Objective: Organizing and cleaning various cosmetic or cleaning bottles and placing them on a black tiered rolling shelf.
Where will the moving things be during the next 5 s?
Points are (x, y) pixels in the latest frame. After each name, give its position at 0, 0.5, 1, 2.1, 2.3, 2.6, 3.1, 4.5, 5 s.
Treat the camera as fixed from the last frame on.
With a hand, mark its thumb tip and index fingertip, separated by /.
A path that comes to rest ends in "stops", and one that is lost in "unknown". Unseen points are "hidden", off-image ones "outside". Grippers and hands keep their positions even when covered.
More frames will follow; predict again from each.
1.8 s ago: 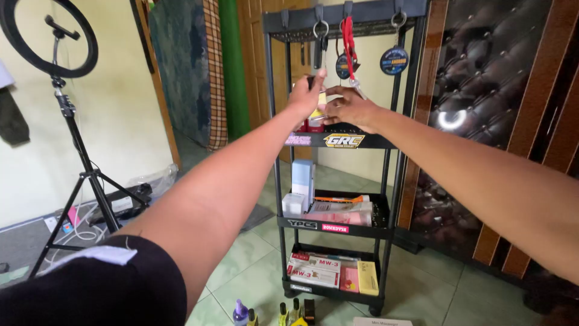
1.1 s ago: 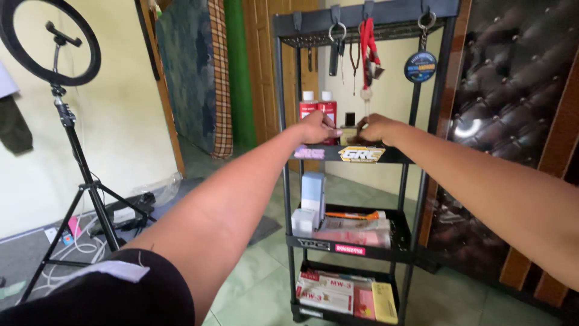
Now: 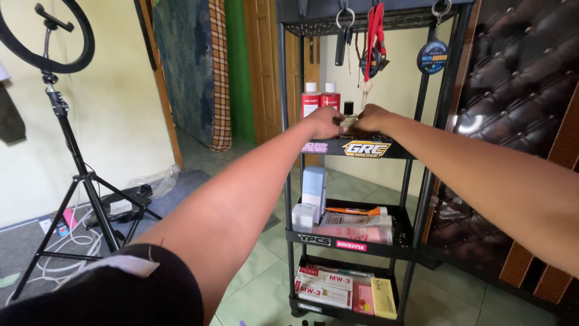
pale yellow square perfume bottle with black cap: (348, 120) (348, 125) (351, 145) hidden hidden hidden hidden hidden hidden
left hand: (345, 132)/(342, 119) (345, 124)/(337, 126) (351, 181)/(347, 164) outside outside outside outside/(289, 318) outside outside
right hand: (350, 130)/(363, 125) (359, 132)/(360, 128) (370, 187)/(371, 170) outside outside outside outside outside outside

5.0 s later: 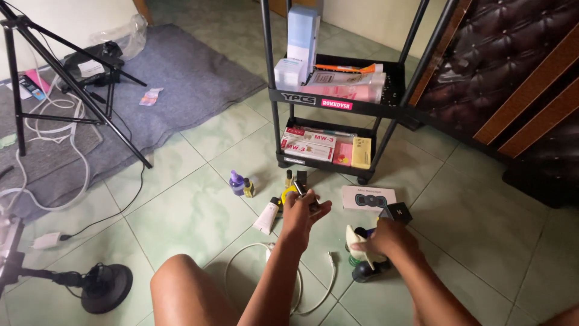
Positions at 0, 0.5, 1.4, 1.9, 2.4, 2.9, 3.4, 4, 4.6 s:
dark glass perfume bottle with black cap: (303, 193) (312, 195) (321, 177) (320, 171) (306, 172) (310, 170) (305, 187) (307, 184) hidden
pale yellow wiping cloth: (358, 243) (372, 241) (362, 176) (364, 157) (359, 158) (348, 178) (364, 155) (359, 160) (353, 158)
left hand: (310, 192)/(310, 194) (316, 189)/(321, 191) (339, 180)/(337, 175) (340, 178)/(334, 163) (330, 172)/(328, 172) (335, 171)/(328, 174) (292, 167)/(313, 176) (322, 177)/(319, 175) (298, 158)/(330, 158)
right hand: (354, 246)/(370, 224) (374, 234)/(386, 225) (355, 180)/(363, 184) (349, 169)/(339, 171) (356, 158)/(338, 160) (349, 177)/(358, 153) (347, 164)/(348, 159) (356, 148)/(353, 152) (323, 199)/(323, 167)

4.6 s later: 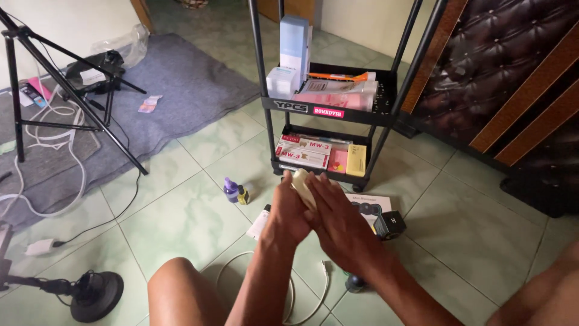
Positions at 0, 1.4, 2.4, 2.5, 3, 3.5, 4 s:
dark glass perfume bottle with black cap: hidden hidden (317, 173) (316, 172) (315, 165) (314, 159) (307, 146)
pale yellow wiping cloth: (303, 187) (327, 177) (361, 152) (357, 153) (341, 166) (323, 178) (321, 166)
left hand: (287, 170)/(320, 171) (303, 152)/(338, 168) (309, 156)/(329, 159) (308, 158)/(326, 154) (305, 160)/(326, 153) (308, 161)/(323, 159) (292, 141)/(307, 134)
right hand: (308, 215)/(309, 181) (333, 157)/(323, 166) (388, 148)/(371, 144) (380, 146)/(364, 139) (308, 186)/(307, 154) (322, 163)/(326, 152) (323, 146)/(323, 138)

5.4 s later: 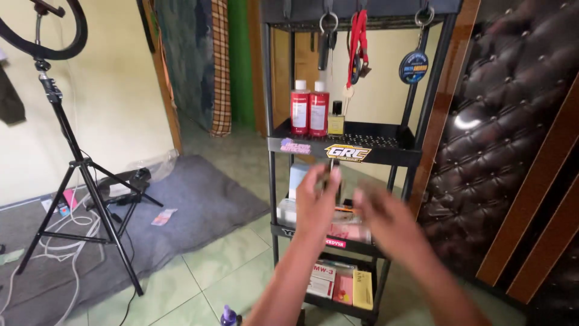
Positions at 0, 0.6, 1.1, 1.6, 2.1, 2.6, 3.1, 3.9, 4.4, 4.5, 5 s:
dark glass perfume bottle with black cap: (332, 179) (351, 101) (353, 112) (352, 107) stops
left hand: (337, 172)/(333, 167) (356, 95)/(347, 91) (343, 119)/(339, 110) (347, 125)/(333, 112) (343, 129)/(334, 123) (342, 129)/(334, 124) (342, 153)/(331, 150) (348, 121)/(336, 115) (335, 135)/(332, 125) (334, 142)/(332, 123) (297, 223)/(295, 207)
right hand: (359, 199)/(360, 188) (353, 111)/(355, 101) (355, 123)/(365, 115) (354, 117)/(366, 111) (351, 113)/(367, 106) (353, 115)/(370, 109) (355, 117)/(372, 108) (354, 120)/(370, 111) (344, 127)/(343, 118) (342, 135)/(341, 125) (346, 214)/(344, 202)

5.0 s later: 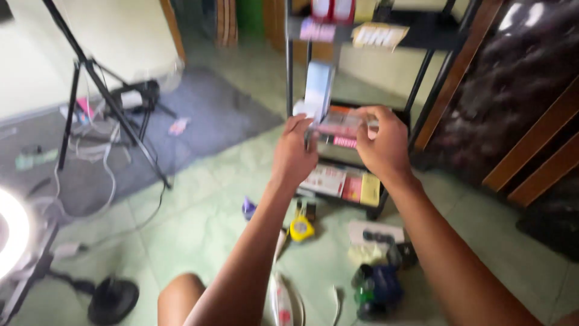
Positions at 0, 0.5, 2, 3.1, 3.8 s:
small glass perfume bottle with black cap: (299, 209) (299, 209) (294, 214) (310, 217) (310, 209)
pale yellow wiping cloth: (367, 254) (367, 254) (349, 251) (333, 211) (349, 204)
left hand: (312, 135)/(311, 119) (273, 234)/(279, 225) (306, 221)/(298, 211) (307, 215)/(304, 210) (332, 208)/(323, 215)
right hand: (363, 123)/(362, 110) (325, 218)/(321, 213) (361, 250)/(361, 245) (344, 225)/(337, 212) (348, 200)/(346, 202)

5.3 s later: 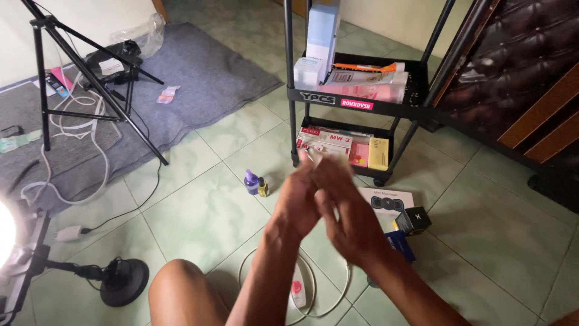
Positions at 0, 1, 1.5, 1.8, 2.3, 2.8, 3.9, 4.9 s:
small glass perfume bottle with black cap: hidden (332, 177) (343, 158) (336, 168) (338, 152) (341, 143) (351, 122) outside
pale yellow wiping cloth: (331, 164) (351, 166) (358, 148) (358, 152) (357, 155) (352, 157) (381, 145) (349, 6)
left hand: (306, 157)/(337, 159) (351, 185)/(356, 169) (349, 164)/(342, 143) (355, 174)/(343, 137) (334, 146)/(333, 141) (323, 130)/(362, 137) (336, 106)/(351, 103) outside
right hand: (321, 193)/(316, 169) (346, 165)/(330, 156) (369, 129)/(353, 131) (356, 150)/(349, 142) (357, 154)/(345, 145) (350, 164)/(353, 150) (354, 133)/(369, 108) outside

